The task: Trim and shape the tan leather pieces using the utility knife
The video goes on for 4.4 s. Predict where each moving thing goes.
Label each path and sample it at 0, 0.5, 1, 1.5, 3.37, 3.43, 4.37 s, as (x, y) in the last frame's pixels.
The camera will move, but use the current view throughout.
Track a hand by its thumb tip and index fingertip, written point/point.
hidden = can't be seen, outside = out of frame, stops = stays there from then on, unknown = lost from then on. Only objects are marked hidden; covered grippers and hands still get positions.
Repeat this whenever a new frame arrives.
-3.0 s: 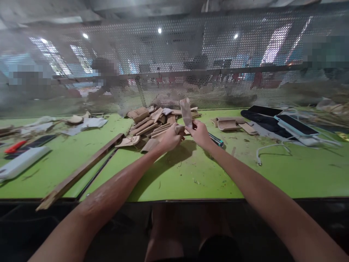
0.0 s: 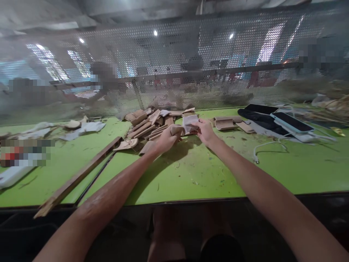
pale gray sandpaper piece: (190, 124) (188, 126) (189, 127) (189, 127) (188, 127) (189, 127) (180, 127)
right hand: (191, 122)/(192, 121) (189, 127)/(190, 124) (190, 126)/(191, 124) (188, 128)/(188, 124) (187, 125)/(184, 125) (188, 125)/(186, 124) (179, 129)/(172, 126)

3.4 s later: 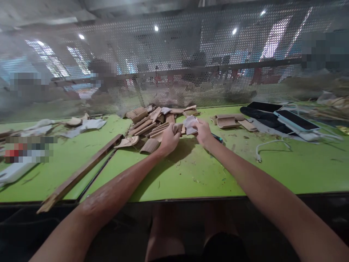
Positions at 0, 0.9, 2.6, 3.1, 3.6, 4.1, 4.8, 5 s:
curved tan workpiece: (178, 129) (177, 129) hidden (175, 129) (172, 135) (172, 136) (176, 130) (183, 126)
pale gray sandpaper piece: (190, 125) (182, 125) (188, 117) (191, 119) (191, 118) (191, 121) (188, 123) (193, 118)
right hand: (190, 123)/(188, 122) (181, 127)/(174, 124) (189, 120)/(184, 118) (191, 121)/(186, 118) (192, 121)/(187, 116) (190, 121)/(185, 119) (186, 123)/(183, 124) (190, 118)/(185, 116)

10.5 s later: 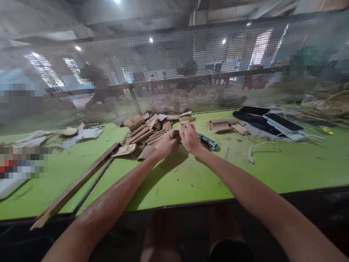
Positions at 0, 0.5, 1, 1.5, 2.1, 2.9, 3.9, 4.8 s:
curved tan workpiece: (174, 134) (174, 134) (174, 138) (177, 136) (172, 139) (170, 140) (171, 139) (175, 138)
pale gray sandpaper piece: (182, 127) (184, 129) (186, 126) (188, 127) (177, 132) hidden hidden hidden
left hand: (183, 139)/(180, 139) (182, 136)/(179, 137) (180, 134)/(180, 135) (173, 134)/(172, 132) (182, 143)/(177, 145) (177, 143)/(174, 143) (172, 143)/(169, 145) (175, 143)/(169, 145)
right hand: (182, 129)/(178, 130) (182, 131)/(179, 132) (185, 128)/(181, 129) (185, 127)/(181, 130) (177, 136)/(174, 134) (176, 137)/(173, 135) (176, 136)/(174, 136) (181, 134)/(179, 136)

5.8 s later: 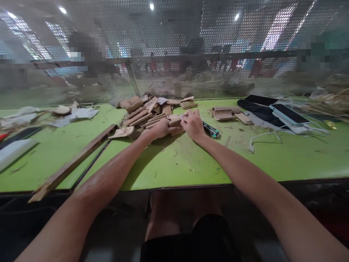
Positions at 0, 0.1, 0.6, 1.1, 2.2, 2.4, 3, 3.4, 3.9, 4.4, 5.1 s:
pale gray sandpaper piece: (184, 117) (184, 116) (179, 121) (177, 123) (179, 119) (178, 120) (180, 117) (172, 120) (181, 118) (179, 117) (184, 115)
right hand: (183, 118)/(180, 120) (184, 117)/(181, 120) (178, 120)/(176, 115) (176, 123)/(176, 123) (182, 121)/(178, 122) (182, 122)/(178, 122) (183, 121)/(179, 121) (180, 122)/(177, 123) (182, 121)/(179, 121) (185, 118)/(181, 119) (186, 118)/(183, 118)

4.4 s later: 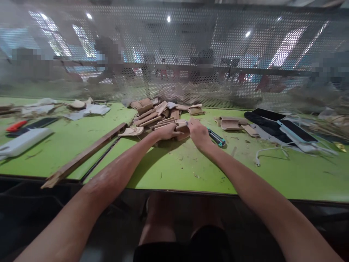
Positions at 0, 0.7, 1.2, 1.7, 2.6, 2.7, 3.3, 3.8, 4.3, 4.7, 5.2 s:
pale gray sandpaper piece: (187, 124) (192, 122) (179, 125) (189, 122) (196, 125) (196, 120) (187, 121) (179, 124) (187, 121) (181, 123) (184, 121)
left hand: (183, 134)/(177, 134) (181, 135)/(176, 135) (181, 134)/(179, 135) (179, 135)/(176, 135) (182, 134)/(178, 134) (183, 133)/(181, 132) (186, 129)/(186, 130) (184, 131)/(182, 132) stops
right hand: (193, 125)/(189, 126) (194, 125)/(190, 125) (185, 128)/(181, 127) (191, 126)/(187, 125) (199, 124)/(197, 126) (199, 123)/(194, 124) (188, 123)/(183, 119) (187, 124)/(181, 125) (190, 121)/(186, 121) stops

